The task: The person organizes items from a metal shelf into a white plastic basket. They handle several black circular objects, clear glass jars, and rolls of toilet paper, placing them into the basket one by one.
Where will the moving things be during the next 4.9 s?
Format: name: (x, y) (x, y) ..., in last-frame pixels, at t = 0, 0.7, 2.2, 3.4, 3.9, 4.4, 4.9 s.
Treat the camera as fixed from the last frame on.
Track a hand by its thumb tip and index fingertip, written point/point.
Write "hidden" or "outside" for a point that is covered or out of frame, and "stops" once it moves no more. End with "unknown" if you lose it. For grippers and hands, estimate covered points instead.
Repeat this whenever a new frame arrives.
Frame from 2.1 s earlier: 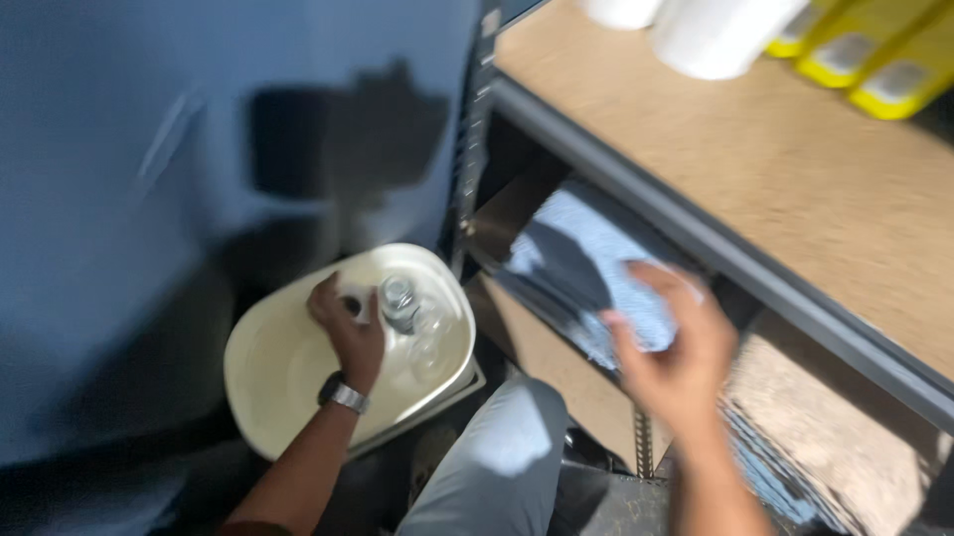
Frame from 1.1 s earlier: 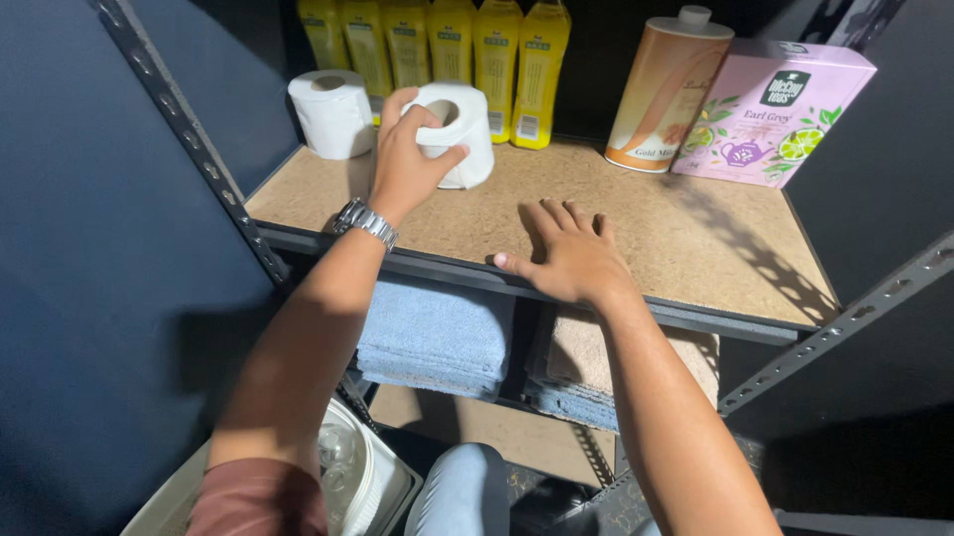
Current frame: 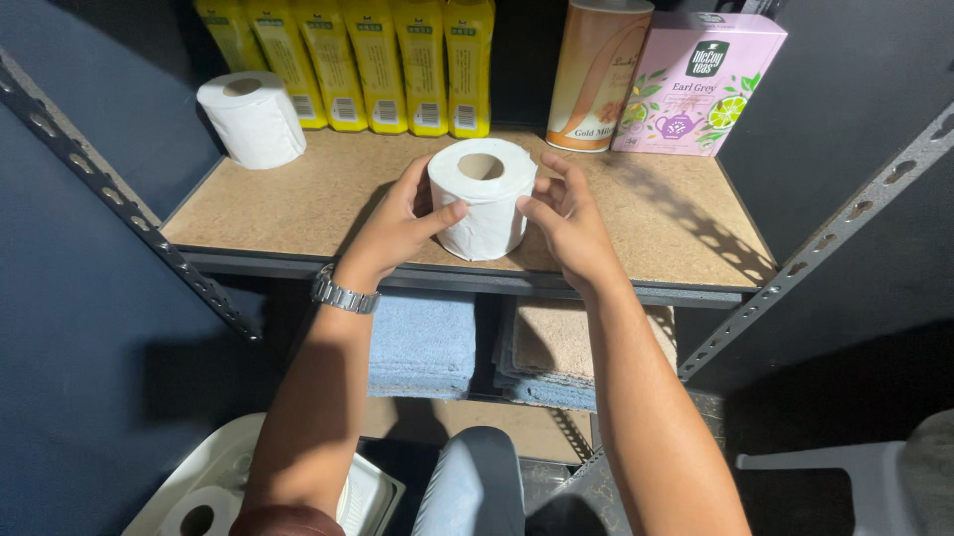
white toilet paper roll: (481, 197) (487, 201) outside outside outside outside outside
left hand: (478, 215)/(459, 162) (480, 242)/(457, 165) outside outside outside outside outside
right hand: (517, 211)/(542, 163) (520, 229)/(529, 174) outside (353, 509)/(342, 485) (398, 480)/(395, 457) (428, 467)/(429, 446) (431, 470)/(432, 450)

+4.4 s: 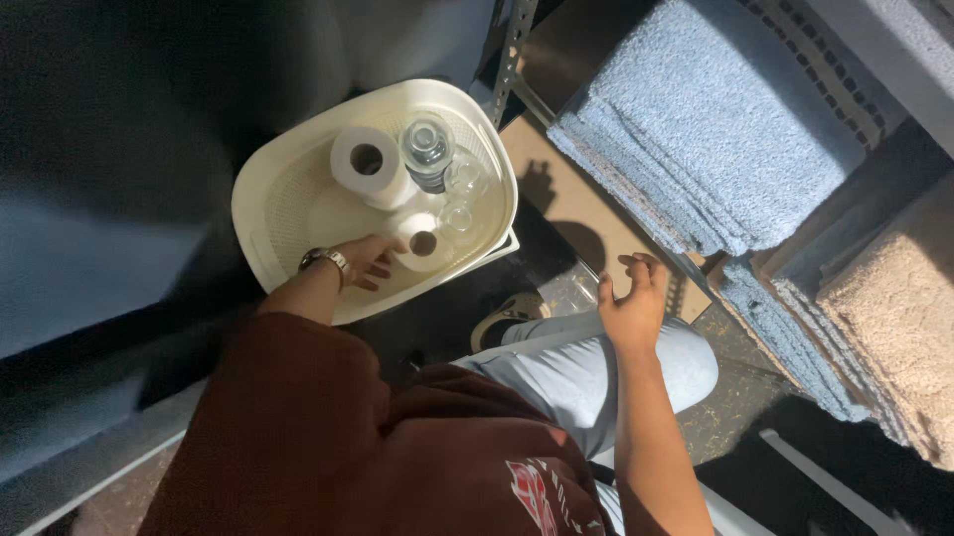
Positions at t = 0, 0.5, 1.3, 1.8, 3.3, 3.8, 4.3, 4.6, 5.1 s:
white toilet paper roll: (422, 243) (413, 233) (417, 225) (419, 219) (419, 219) (419, 219) (419, 219) (419, 219) hidden
white toilet paper roll: hidden hidden hidden hidden hidden outside outside (514, 220) (393, 247)
left hand: (407, 260)/(379, 253) (405, 244)/(400, 262) (415, 232)/(422, 252) (431, 245)/(422, 265) outside unknown
right hand: (605, 284)/(621, 268) (603, 286)/(618, 271) (598, 288)/(608, 272) (590, 278)/(601, 263) outside outside (789, 219)/(951, 157) (528, 258)/(570, 210) (444, 272)/(455, 223)

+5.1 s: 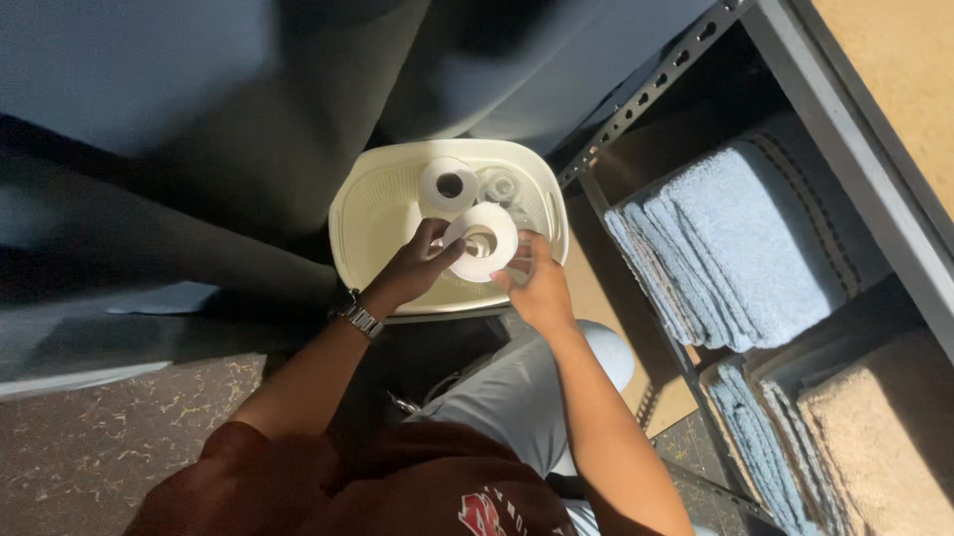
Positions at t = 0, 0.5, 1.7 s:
left hand: (469, 252)/(454, 236) (468, 236)/(447, 237) (557, 267)/(557, 228)
right hand: (497, 285)/(519, 248) (488, 277)/(500, 245) (563, 259)/(581, 229)

